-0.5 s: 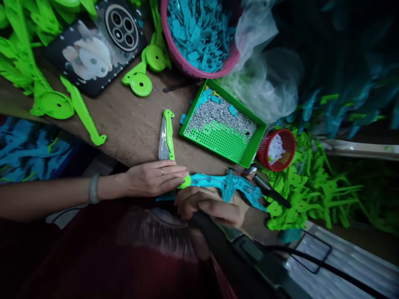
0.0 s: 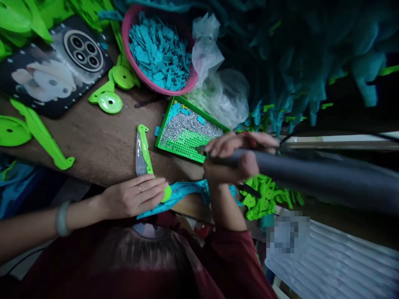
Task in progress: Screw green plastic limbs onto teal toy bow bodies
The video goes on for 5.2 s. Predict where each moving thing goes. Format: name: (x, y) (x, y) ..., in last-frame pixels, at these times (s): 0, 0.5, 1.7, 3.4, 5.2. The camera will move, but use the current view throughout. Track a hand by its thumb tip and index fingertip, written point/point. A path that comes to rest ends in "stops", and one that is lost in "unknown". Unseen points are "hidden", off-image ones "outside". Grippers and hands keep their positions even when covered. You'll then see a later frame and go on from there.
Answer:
grey electric screwdriver: (293, 173) (259, 148) (289, 173) hidden (342, 167)
teal toy bow body: (190, 189) (189, 191) (186, 190) (176, 199) (224, 247)
green plastic limb with silver blade: (145, 158) (144, 162) (144, 163) (141, 165) hidden
left hand: (153, 201)/(164, 196) (154, 206)/(164, 199) (154, 209)/(162, 201) (147, 204)/(157, 200) (292, 248)/(289, 245)
right hand: (250, 164)/(257, 153) (217, 135)/(220, 131) (233, 144)/(233, 135) (220, 133)/(219, 100) (231, 240)/(227, 238)

